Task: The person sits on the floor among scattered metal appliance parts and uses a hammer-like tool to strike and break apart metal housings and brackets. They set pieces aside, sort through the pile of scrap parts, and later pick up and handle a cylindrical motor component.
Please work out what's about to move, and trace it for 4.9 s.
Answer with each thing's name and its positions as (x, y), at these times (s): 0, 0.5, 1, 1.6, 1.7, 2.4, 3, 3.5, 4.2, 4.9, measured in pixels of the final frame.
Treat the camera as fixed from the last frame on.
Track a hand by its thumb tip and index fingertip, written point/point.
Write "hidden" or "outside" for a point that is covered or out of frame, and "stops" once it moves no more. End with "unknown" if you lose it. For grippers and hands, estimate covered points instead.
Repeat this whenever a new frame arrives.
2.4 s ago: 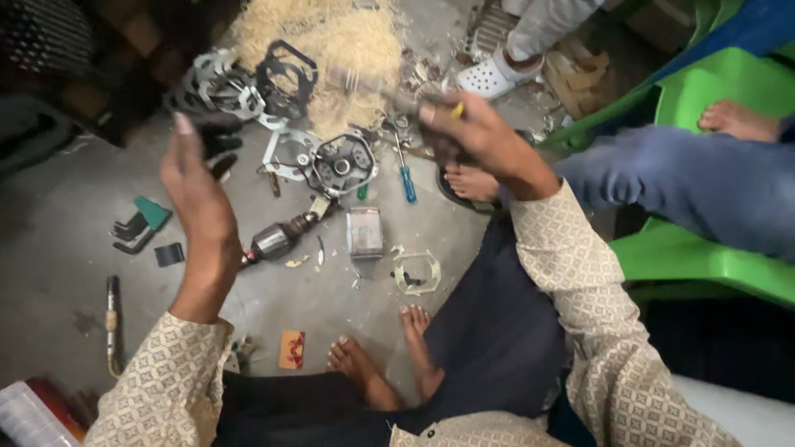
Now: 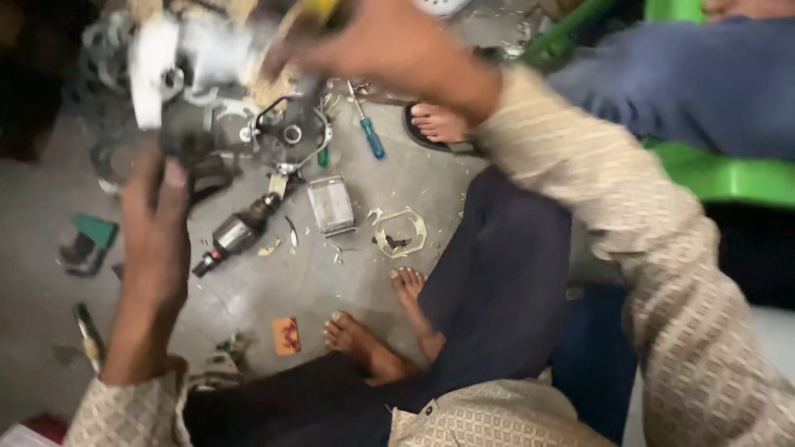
metal rod tool with yellow end: (296, 27) (188, 116) (210, 109) (204, 112) (203, 113) (208, 115) (208, 118) (208, 118) (209, 118) (217, 113)
bent metal lamination plates: (186, 93) (215, 198) (233, 189) (230, 189) (230, 190) (239, 187) (238, 186) (241, 187) (240, 188) (241, 174)
left hand: (174, 165)/(192, 152) (199, 182)/(209, 200) (215, 180)/(233, 189) (213, 175)/(230, 181) (213, 176)/(229, 180) (217, 175)/(233, 182) (216, 177)/(234, 189) (219, 176)/(235, 197) (219, 176)/(235, 199) (224, 175)/(220, 211)
right hand: (287, 66)/outside (278, 153)/(247, 89) (297, 140)/(265, 81) (294, 140)/(260, 80) (293, 140)/(260, 77) (299, 140)/(260, 82) (295, 140)/(250, 86) (292, 139)/(257, 82) stops

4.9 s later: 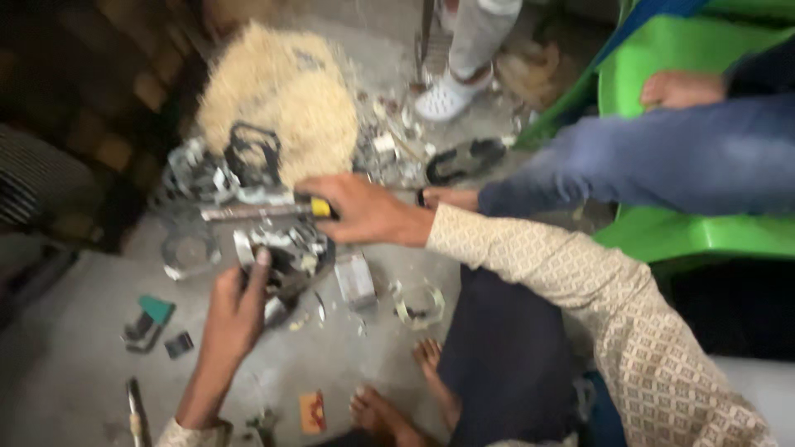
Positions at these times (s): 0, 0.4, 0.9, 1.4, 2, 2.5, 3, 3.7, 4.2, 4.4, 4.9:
metal rod tool with yellow end: (265, 211) (264, 205) (271, 203) (271, 185) (271, 204) (268, 209) (252, 247) (246, 261) (343, 175) (281, 216) (273, 214)
bent metal lamination plates: (280, 257) (279, 251) (276, 250) (270, 239) (276, 245) (278, 251) (272, 267) (273, 258) (235, 242) (215, 235) (213, 236)
left hand: (266, 258)/(261, 289) (259, 250)/(267, 267) (268, 247)/(272, 260) (243, 238)/(275, 241) (258, 236)/(283, 243) (254, 243)/(261, 222) (254, 249)/(268, 235) (249, 236)/(261, 229) (188, 231)/(213, 227) (173, 239)/(200, 230) (156, 241)/(189, 234)
right hand: (322, 226)/(299, 187) (317, 219)/(292, 188) (317, 216)/(305, 199) (298, 215)/(296, 182) (303, 239)/(307, 211) (304, 248)/(294, 212) (302, 260)/(287, 227) (308, 247)/(282, 215) (330, 199)/(325, 174) (314, 222)/(327, 202) (308, 220)/(318, 201)

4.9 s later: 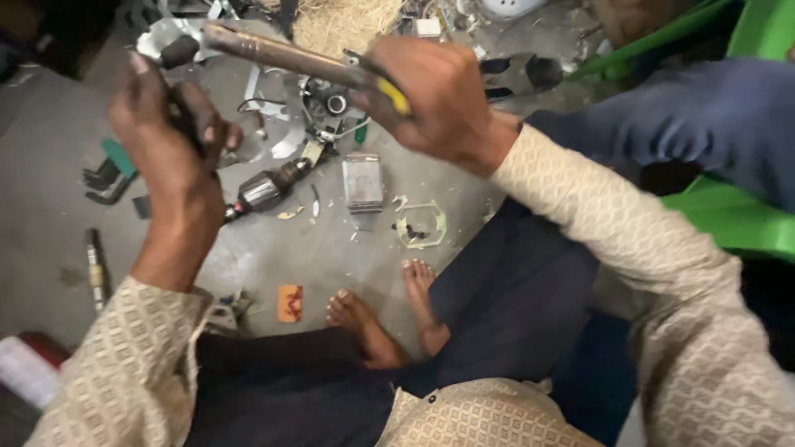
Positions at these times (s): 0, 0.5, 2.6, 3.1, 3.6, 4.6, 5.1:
metal rod tool with yellow end: (308, 63) (306, 43) hidden hidden (323, 1) outside outside
bent metal lamination plates: (211, 75) (208, 68) hidden hidden hidden (148, 55) (139, 69)
left hand: (131, 56)/(178, 62) (124, 53)/(159, 56) unknown

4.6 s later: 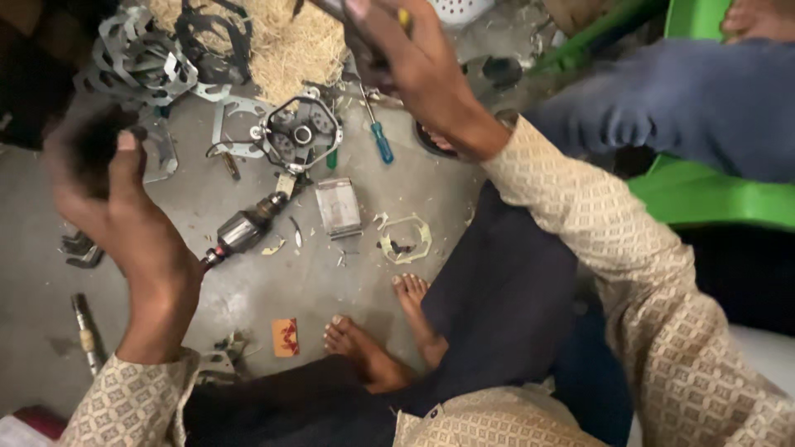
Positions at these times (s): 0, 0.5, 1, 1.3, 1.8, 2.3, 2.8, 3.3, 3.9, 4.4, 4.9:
metal rod tool with yellow end: (348, 10) (338, 19) (329, 27) (323, 13) (313, 57) (349, 52) (340, 25) (321, 31) (317, 50) (312, 56) (277, 125)
bent metal lamination plates: (106, 124) (99, 139) (118, 133) (131, 134) hidden hidden hidden hidden hidden hidden (246, 158)
left hand: (129, 136)/(103, 107) (125, 136)/(103, 111) (143, 129)/(127, 108) (150, 127)/(140, 108) (142, 114)/(206, 114) (91, 118)/(248, 112) (44, 136)/(222, 94) (41, 139)/(201, 93) (36, 132)/(194, 90) (57, 124)/(201, 89) (293, 185)/(219, 94)
right hand: (356, 0)/(371, 43) (395, 29)/(397, 45) (370, 28)/(384, 65) (359, 39)/(378, 76) (369, 61)/(393, 93) (390, 57)/(391, 65) (383, 36)/(396, 75) (371, 40)/(382, 79) (366, 54)/(388, 98) (369, 64)/(366, 86) (320, 123)/(337, 151)

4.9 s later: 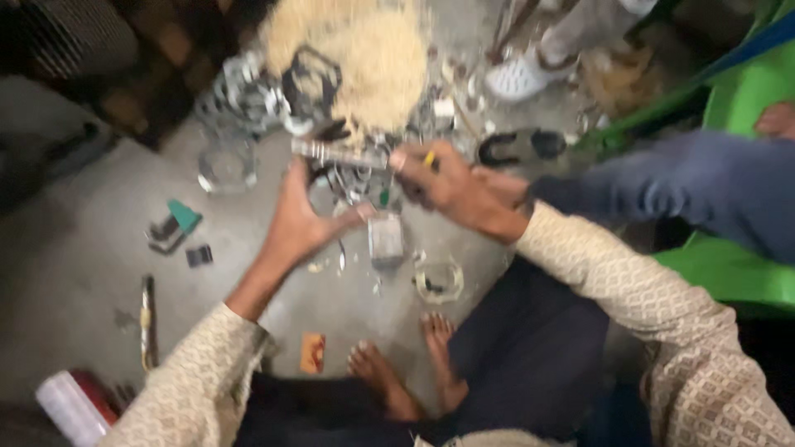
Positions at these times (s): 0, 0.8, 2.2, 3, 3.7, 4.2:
metal rod tool with yellow end: (363, 158) (348, 160) (395, 116) (409, 162) (457, 230) (445, 202)
bent metal lamination plates: (333, 180) (298, 179) (252, 160) (304, 196) (308, 274) (312, 270)
left hand: (366, 207)/(323, 129) (287, 157)/(281, 115) (226, 126)/(256, 142) (277, 164)/(309, 172) (333, 301)/(310, 238) (317, 291)/(316, 225)
right hand: (398, 161)/(405, 186) (376, 157)/(374, 171) (413, 122)/(422, 116) (408, 176)/(415, 166) (462, 237)/(465, 235) (436, 226)/(448, 221)

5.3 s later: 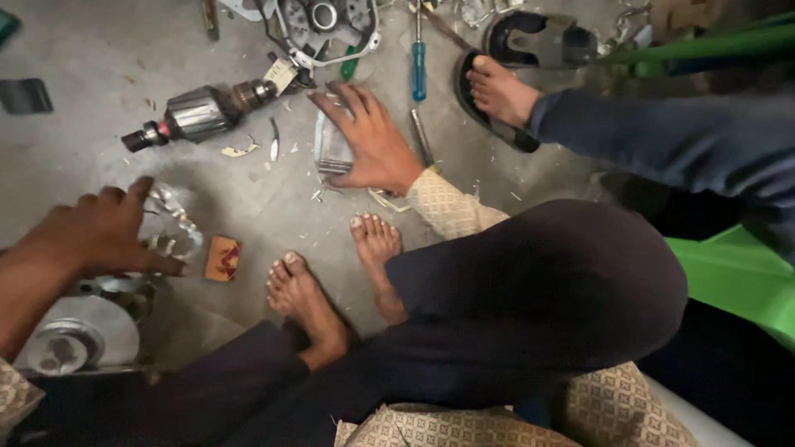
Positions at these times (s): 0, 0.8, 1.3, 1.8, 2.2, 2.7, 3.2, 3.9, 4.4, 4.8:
bent metal lamination plates: (161, 226) (182, 183) (150, 205) (175, 202) (179, 194) stops
laminated steel stator core: (337, 140) (373, 148) (326, 115) (324, 115) (324, 115) (324, 115) (324, 115) (324, 115) (336, 114) (343, 130)
left hand: (178, 275)/(140, 181) (191, 236)/(164, 134) (172, 252)/(133, 156) (191, 226)/(153, 143) (189, 215)/(146, 146) (184, 204)/(142, 152) (180, 203)/(138, 156) (215, 154)/(189, 125) (322, 108)/(286, 106) (348, 123)/(309, 97)
right hand: (319, 181)/(314, 85) (352, 191)/(371, 108) (326, 165)/(356, 76) (378, 212)/(392, 145) (380, 190)/(390, 138) (317, 147)/(323, 117) (298, 128)/(313, 85) (310, 159)/(322, 116) (325, 166)/(318, 126) (342, 183)/(340, 144)

